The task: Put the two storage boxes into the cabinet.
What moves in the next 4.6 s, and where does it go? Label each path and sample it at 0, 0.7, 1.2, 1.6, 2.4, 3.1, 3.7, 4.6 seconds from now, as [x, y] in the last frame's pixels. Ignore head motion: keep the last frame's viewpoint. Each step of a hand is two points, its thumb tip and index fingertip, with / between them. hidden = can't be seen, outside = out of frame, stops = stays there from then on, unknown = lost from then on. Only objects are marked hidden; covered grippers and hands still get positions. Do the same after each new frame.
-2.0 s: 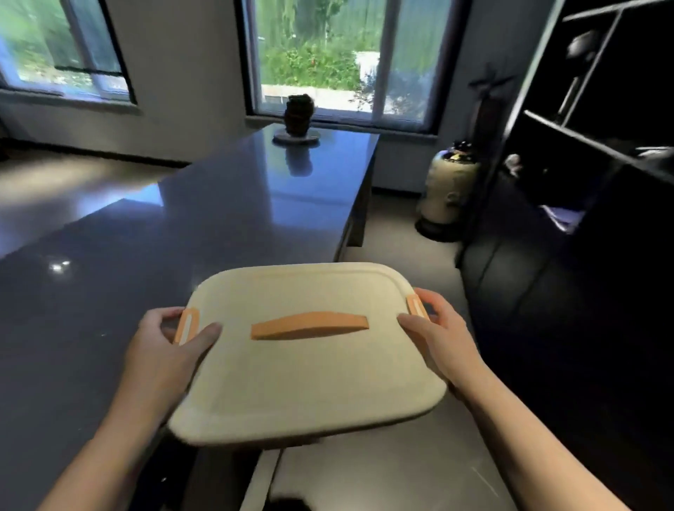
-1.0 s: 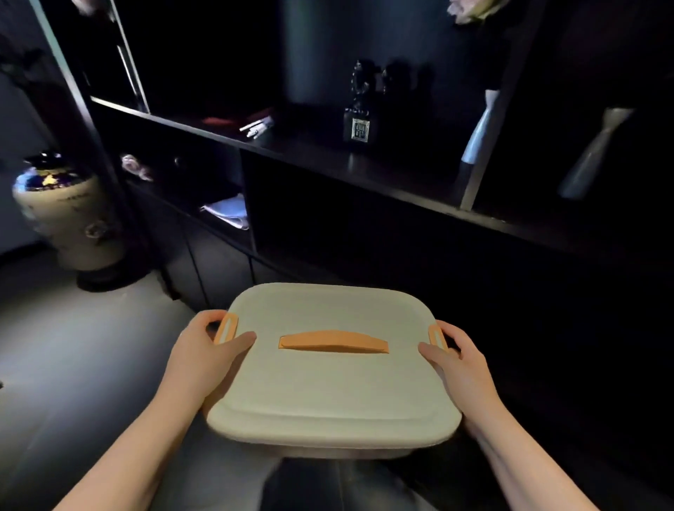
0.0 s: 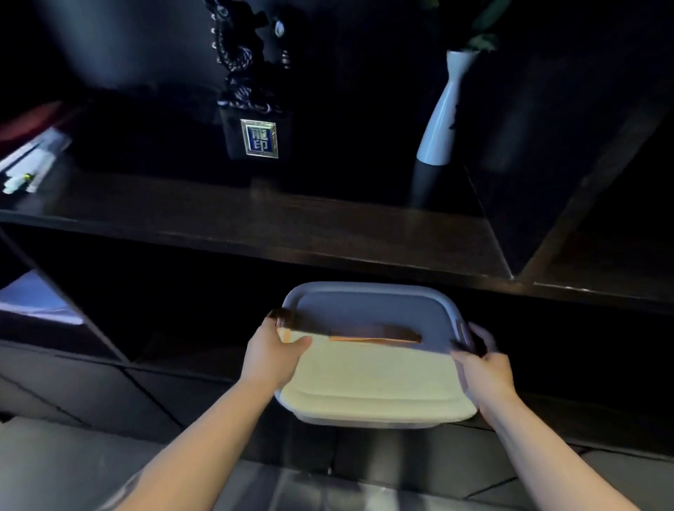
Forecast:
orange storage box with cream lid: [374, 353] [401, 334] [421, 329] [416, 327] hidden hidden hidden hidden
left hand: [307, 335]/[290, 320] [356, 344]/[329, 294] [384, 350]/[371, 324] [475, 390]/[486, 368] unknown
right hand: [448, 349]/[462, 327] [396, 349]/[406, 325] [423, 354]/[431, 335] [529, 425]/[545, 401] unknown

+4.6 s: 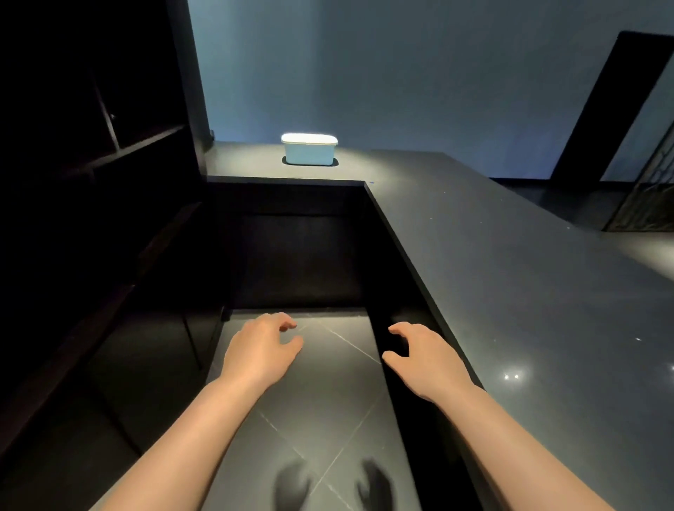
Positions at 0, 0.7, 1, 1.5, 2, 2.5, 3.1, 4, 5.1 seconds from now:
blue storage box with cream lid: [310, 149] [310, 149] [310, 149] [310, 149] [310, 149] [308, 146] [310, 149] [252, 163] [270, 329]
left hand: [300, 332]/[297, 316] [303, 214]/[300, 211] [298, 178]/[296, 176] [307, 156]/[306, 155] [297, 143]/[297, 140] [288, 139]/[284, 136] [289, 137]/[283, 135] [238, 162]/[226, 160] [338, 323]/[358, 341]
right hand: [386, 347]/[389, 319] [339, 218]/[341, 207] [326, 186]/[329, 179] [329, 164]/[331, 159] [323, 148]/[325, 143] [323, 141]/[328, 139] [328, 140]/[334, 137] [260, 149]/[254, 140] [206, 299]/[182, 288]

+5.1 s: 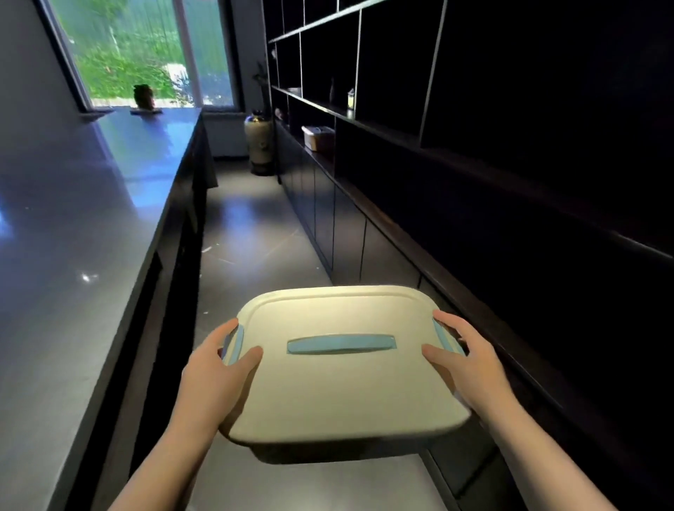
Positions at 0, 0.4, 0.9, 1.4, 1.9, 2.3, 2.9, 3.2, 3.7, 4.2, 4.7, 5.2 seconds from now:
blue storage box with cream lid: [343, 367] [296, 267] [253, 207] [256, 170] [241, 151] [243, 137] [255, 127] [262, 125] [281, 130] [296, 132] [296, 126] [303, 126]
left hand: [259, 347]/[238, 316] [233, 255]/[215, 239] [208, 193]/[197, 183] [225, 159]/[216, 153] [216, 142]/[208, 137] [221, 129]/[216, 124] [239, 120]/[234, 116] [248, 119]/[245, 115] [270, 123]/[270, 120] [290, 123]/[292, 121] [285, 121]/[290, 123] [293, 122]/[298, 125]
right hand: [422, 344]/[435, 312] [351, 243]/[352, 223] [293, 192]/[294, 178] [286, 161]/[287, 149] [265, 144]/[265, 135] [264, 132]/[264, 124] [273, 122]/[275, 117] [275, 121]/[280, 116] [287, 130]/[295, 125] [299, 129]/[304, 129] [287, 124]/[295, 127] [294, 123]/[302, 125]

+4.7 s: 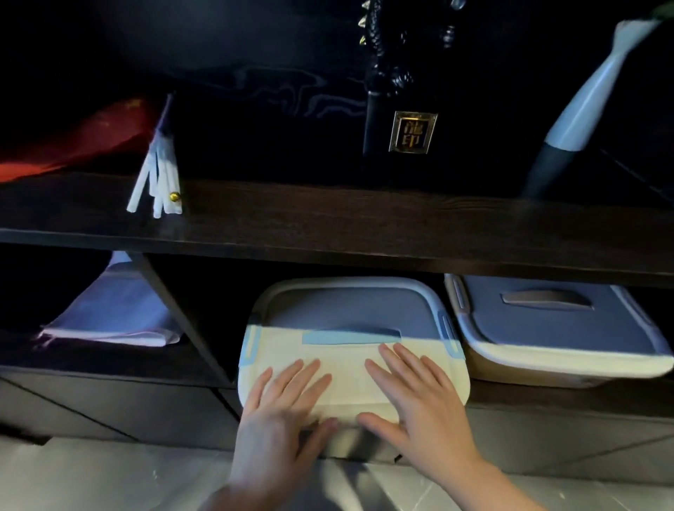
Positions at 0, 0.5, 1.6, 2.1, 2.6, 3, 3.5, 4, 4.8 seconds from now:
blue storage box with cream lid: [353, 353] [349, 318] stops
dark cabinet door, right-hinged: [521, 445] [521, 445] [574, 449] [587, 478] outside outside outside [630, 476] [630, 476]
dark cabinet door, left-hinged: [332, 445] [332, 445] [332, 445] [332, 445] [332, 445] [332, 445] [332, 445] [332, 445] [322, 413]
left hand: [335, 415]/[331, 379] [333, 362]/[325, 336] [448, 471]/[436, 430] outside/[496, 506] outside outside outside outside [467, 455]/[435, 425]
right hand: [360, 411]/[369, 371] [354, 361]/[365, 324] [487, 467]/[474, 404] outside/[511, 506] outside outside outside outside [457, 418]/[453, 407]

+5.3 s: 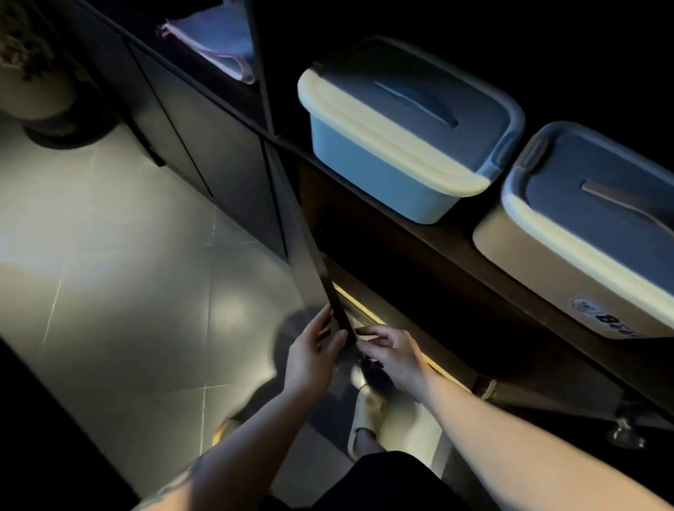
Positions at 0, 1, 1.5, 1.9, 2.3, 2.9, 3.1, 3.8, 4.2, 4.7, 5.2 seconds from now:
blue storage box with cream lid: [405, 129] [405, 129] [405, 129] [403, 128] [406, 134] [387, 161] [381, 160] [317, 279] [337, 320] [362, 300] [365, 282]
dark cabinet door, left-hinged: [305, 253] [266, 244] [236, 246] stops
left hand: [345, 334]/[331, 304] [84, 301]/[88, 282] [215, 225]/[224, 197] [325, 108]/[323, 83] [336, 94]/[310, 60] [323, 97]/[313, 67] [315, 118]/[312, 82] [246, 256]/[248, 214] [281, 307]/[288, 270] [324, 289]/[325, 262] [341, 280]/[342, 260]
right hand: [357, 343]/[354, 337] [101, 324]/[114, 274] [272, 257]/[298, 217] [440, 175]/[490, 174] [455, 167]/[504, 185] [429, 180]/[471, 187] [421, 200]/[459, 195] [361, 332]/[392, 316] [370, 356]/[393, 344] [384, 327]/[396, 323] [374, 304]/[389, 295]

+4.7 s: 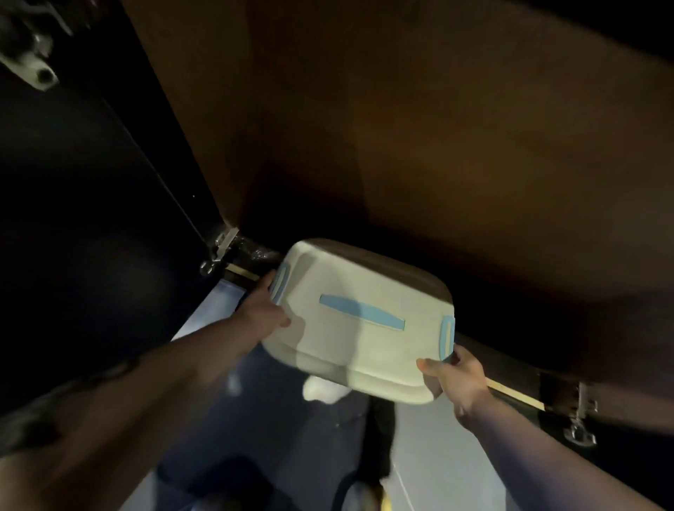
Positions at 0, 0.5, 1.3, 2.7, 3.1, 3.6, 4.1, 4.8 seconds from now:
blue storage box with cream lid: [360, 320] [356, 284] [352, 263] hidden hidden hidden hidden hidden
left hand: [290, 322]/[278, 270] [315, 295]/[308, 259] [311, 294]/[316, 289] unknown
right hand: [418, 364]/[434, 348] [382, 321]/[401, 297] [372, 322]/[369, 299] unknown

